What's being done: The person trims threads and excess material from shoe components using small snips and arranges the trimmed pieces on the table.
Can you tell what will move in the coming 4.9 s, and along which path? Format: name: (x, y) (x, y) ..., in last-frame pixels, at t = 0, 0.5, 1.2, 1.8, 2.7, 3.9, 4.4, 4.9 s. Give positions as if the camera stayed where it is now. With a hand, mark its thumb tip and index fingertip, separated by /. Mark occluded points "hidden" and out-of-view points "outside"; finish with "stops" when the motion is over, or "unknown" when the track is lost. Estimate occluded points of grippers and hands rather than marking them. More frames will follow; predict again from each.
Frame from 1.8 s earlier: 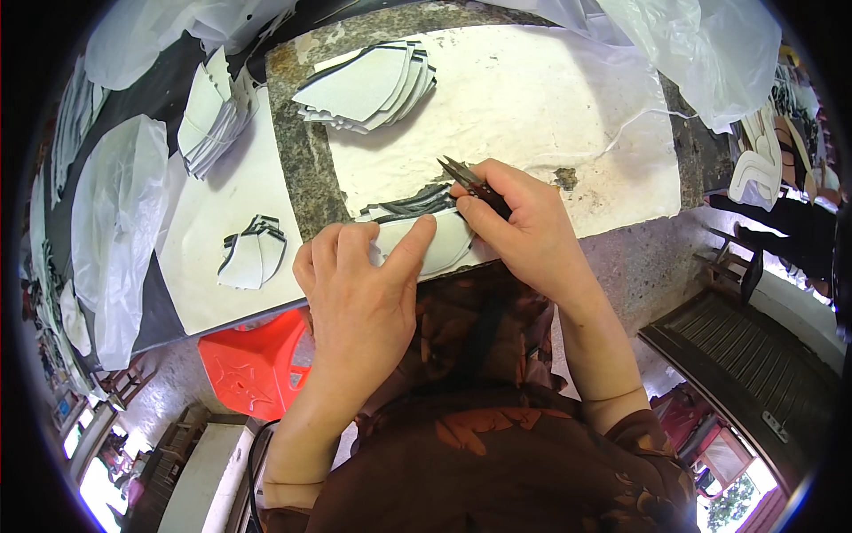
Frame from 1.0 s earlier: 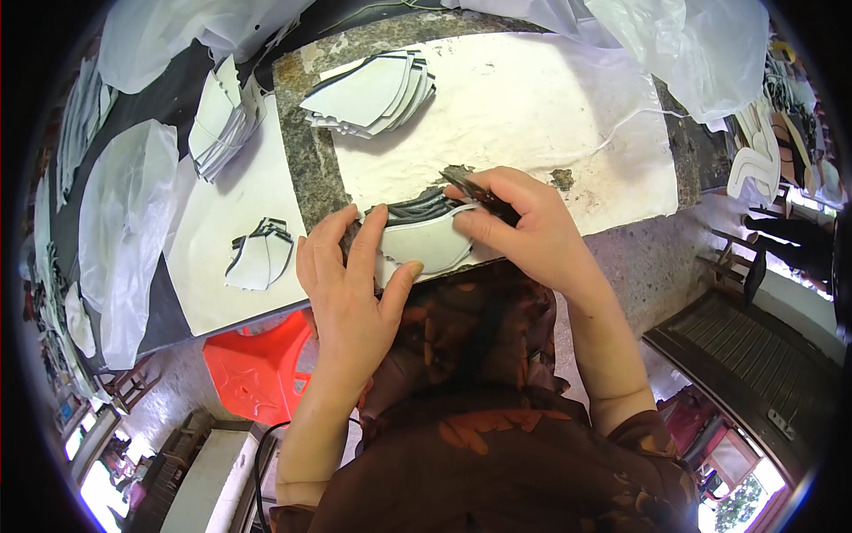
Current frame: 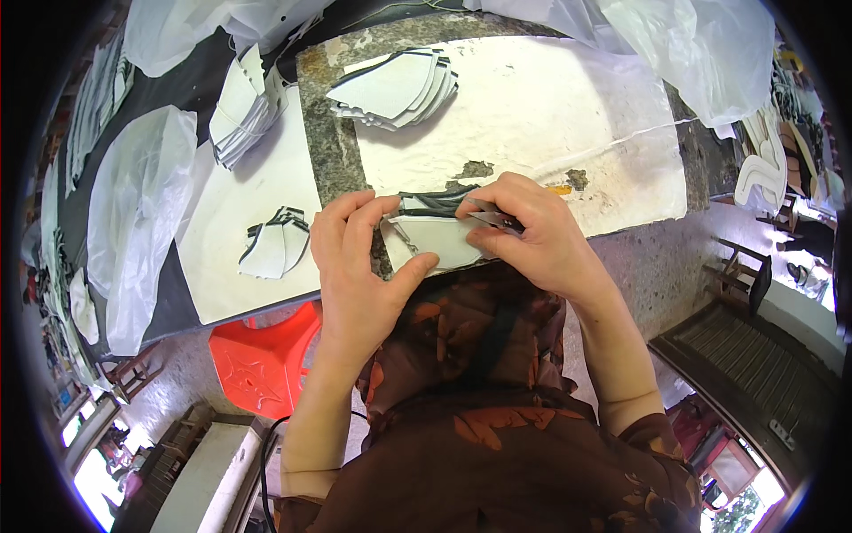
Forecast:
small black thread snips: (498, 221) (497, 212) (508, 230) (526, 212) (530, 227) (508, 227) (503, 221) (530, 217)
white shoe piece with black edge: (437, 240) (447, 246) (447, 251) (443, 256) (456, 280) (477, 275) stops
long thin white tape: (614, 145) (611, 146) (619, 155) (621, 146) (623, 161) (615, 153) (617, 154) (622, 155)
left hand: (424, 259)/(392, 208) (417, 252)/(407, 230) (435, 265)/(424, 227) (440, 245)/(428, 233) (453, 268)/(438, 273) (476, 256)/(474, 229) (480, 254)/(478, 225) (488, 259)/(463, 230)
right hand: (477, 238)/(470, 212) (475, 236)/(473, 212) (488, 243)/(479, 228) (478, 244)/(480, 227) (500, 245)/(477, 219) (505, 243)/(491, 208) (510, 234)/(493, 212) (501, 239)/(502, 227)

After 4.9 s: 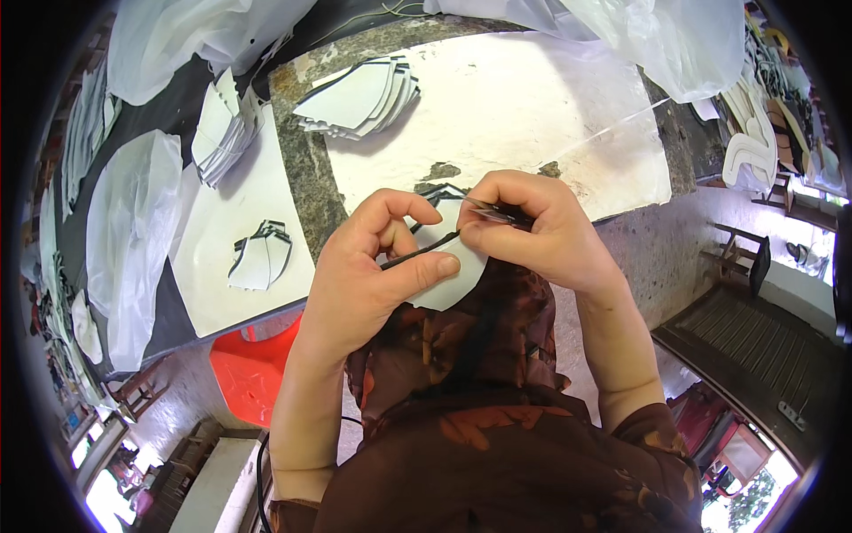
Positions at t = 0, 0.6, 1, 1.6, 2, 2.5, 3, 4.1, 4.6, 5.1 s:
small black thread snips: (495, 213) (490, 210) (477, 213) (469, 224) (468, 220) (476, 222) (459, 321) (456, 305) (459, 225) (431, 239)
white shoe piece with black edge: (442, 277) (416, 274) (418, 277) (413, 278) (409, 272) (358, 272) (252, 273) stops
long thin white tape: (586, 141) (575, 146) (564, 150) (569, 151) (571, 149) (567, 152) (416, 273) (572, 166) (566, 168) (566, 155)
left hand: (454, 258)/(430, 231) (360, 243)/(396, 253) (392, 267)/(397, 265) (390, 265)/(398, 262) (392, 245)/(403, 248) (325, 266)/(331, 254) (368, 281)/(382, 242) (407, 303)/(406, 310) (399, 275)/(406, 256) (401, 281)/(411, 255)
right hand: (468, 237)/(468, 226) (456, 234)/(459, 236) (445, 235)/(452, 237) (435, 248)/(438, 240) (431, 242)/(435, 238) (442, 234)/(438, 225) (451, 322)/(428, 314) (437, 326)/(427, 295) (421, 243)/(431, 244) (407, 252)/(418, 244)

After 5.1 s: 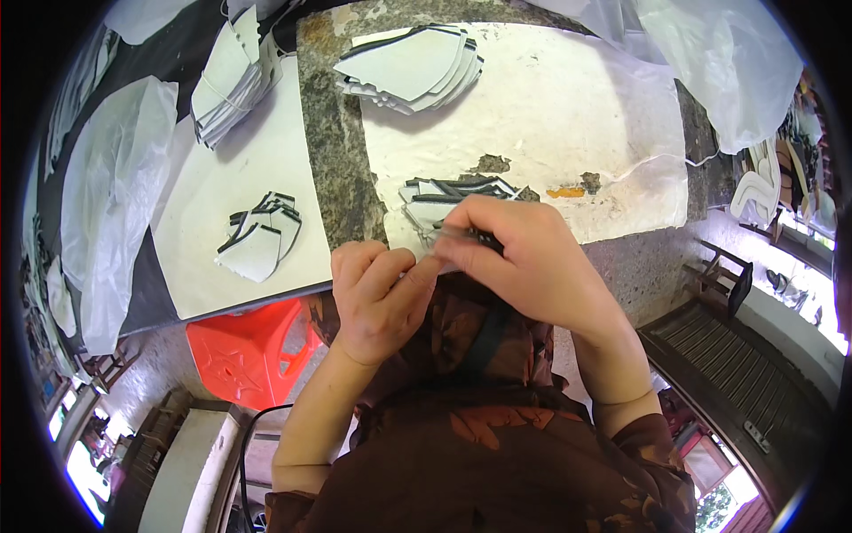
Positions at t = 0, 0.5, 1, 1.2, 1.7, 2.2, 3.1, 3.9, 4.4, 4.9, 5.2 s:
small black thread snips: (473, 237) (478, 220) (473, 222) (475, 220) (493, 216) (519, 211) (529, 191) (522, 180) (545, 188) (550, 203) (555, 213)
white shoe piece with black edge: (447, 257) (453, 251) (456, 252) (457, 252) (468, 246) (481, 242) (500, 236) (506, 233) (494, 237) (487, 247) (493, 260)
long thin white tape: (623, 176) (626, 181) (624, 183) (625, 184) (630, 183) (640, 179) (645, 173) (643, 171) (648, 173) stops
left hand: (423, 274)/(443, 249) (426, 271)/(446, 243) (427, 268)/(441, 244) (425, 266)/(439, 242) (429, 261)/(442, 233) (449, 250)/(453, 226) (442, 262)/(481, 222) (440, 256)/(485, 217) (445, 249)/(440, 205) (451, 250)/(437, 211) (451, 259)/(436, 242)
right hand: (447, 249)/(456, 240) (462, 227)/(471, 215) (458, 229)/(471, 217) (466, 229)/(477, 221) (473, 213)/(489, 212) (497, 212)/(508, 212) (510, 198)/(520, 198) (507, 188)/(520, 187) (515, 198)/(519, 185) (520, 232)/(524, 226) (524, 246)/(530, 243)

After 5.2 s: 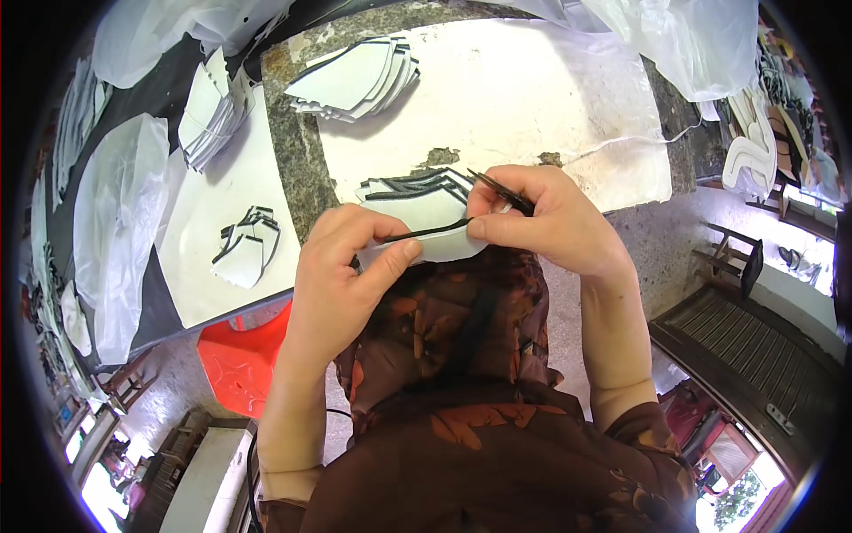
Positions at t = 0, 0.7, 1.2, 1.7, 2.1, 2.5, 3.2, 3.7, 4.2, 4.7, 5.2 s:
small black thread snips: (506, 195) (483, 203) (463, 223) (461, 218) (454, 221) (450, 218) (487, 221) (438, 322) (474, 268) (405, 213) (401, 198)
white shoe piece with black edge: (441, 245) (425, 276) (422, 271) (418, 268) (427, 267) (436, 268) (335, 289) (223, 250) stops
long thin white tape: (599, 145) (596, 146) (604, 137) (601, 134) (601, 130) (602, 131) (572, 151) (548, 187) (544, 162) (544, 131) (540, 131)
left hand: (409, 251)/(394, 236) (431, 260)/(421, 262) (424, 250)/(428, 235) (420, 239)/(424, 221) (434, 239)/(435, 227) (441, 239)/(442, 222) (321, 285)/(325, 262) (380, 259)/(396, 219) (399, 278)/(397, 272) (399, 264)/(400, 238) (401, 266)/(403, 237)
right hand: (477, 231)/(485, 228) (462, 238)/(453, 234) (486, 217)/(456, 207) (465, 234)/(457, 207) (451, 234)/(448, 208) (454, 235)/(447, 207) (455, 240)/(456, 228) (448, 324)/(420, 309) (442, 282)/(439, 259) (398, 220)/(402, 210) (397, 207)/(407, 198)

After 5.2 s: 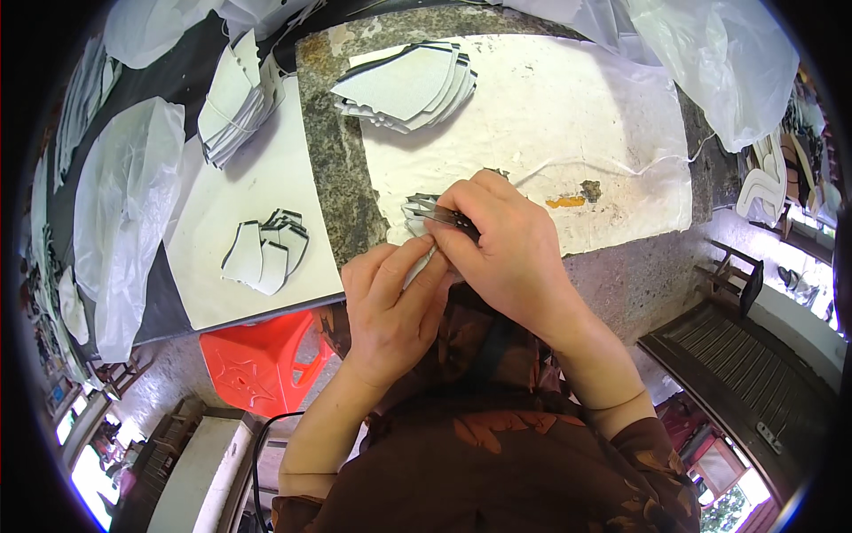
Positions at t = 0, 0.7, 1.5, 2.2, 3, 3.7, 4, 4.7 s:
small black thread snips: (446, 216) (444, 220) (472, 198) (496, 209) (502, 205) (523, 196) (521, 194) (492, 194)
white shoe piece with black edge: (421, 259) (421, 259) (449, 247) (456, 247) (466, 246) (474, 246) (477, 243) (471, 248)
long thin white tape: (588, 161) (588, 159) (605, 173) (622, 183) (630, 179) (637, 173) (637, 171) (634, 158)
left hand: (435, 282)/(442, 254) (436, 283)/(442, 254) (438, 272)/(434, 243) (440, 271)/(429, 233) (438, 272)/(436, 225) (435, 273)/(457, 225) (433, 275)/(464, 224) (436, 275)/(466, 222)
right hand: (440, 224)/(451, 216) (441, 228)/(450, 219) (465, 206)/(470, 203) (481, 217)/(491, 210) (495, 214)/(501, 211) (508, 211)/(514, 209) (507, 203)/(518, 210) (497, 202)/(504, 191)

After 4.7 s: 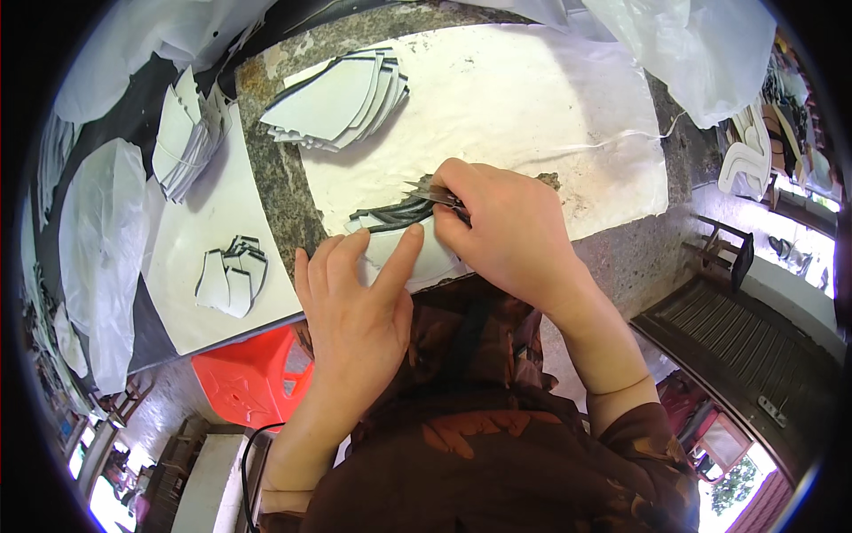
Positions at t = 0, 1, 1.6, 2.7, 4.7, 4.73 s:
small black thread snips: (443, 199) (491, 225) (486, 211) (486, 234) (449, 252) (445, 254)
white shoe piece with black edge: (426, 256) (432, 264) (427, 273) (415, 275) (408, 297) (410, 297)
left hand: (394, 286)/(415, 231) (420, 263)/(410, 232) (404, 276)/(395, 258) (405, 248)/(414, 220) (408, 271)/(414, 250) (409, 271)/(416, 249)
right hand: (448, 206)/(456, 194) (452, 247)/(460, 234) (440, 248)/(444, 224) (445, 249)/(448, 237) (458, 263)/(442, 238) (456, 268)/(442, 242)

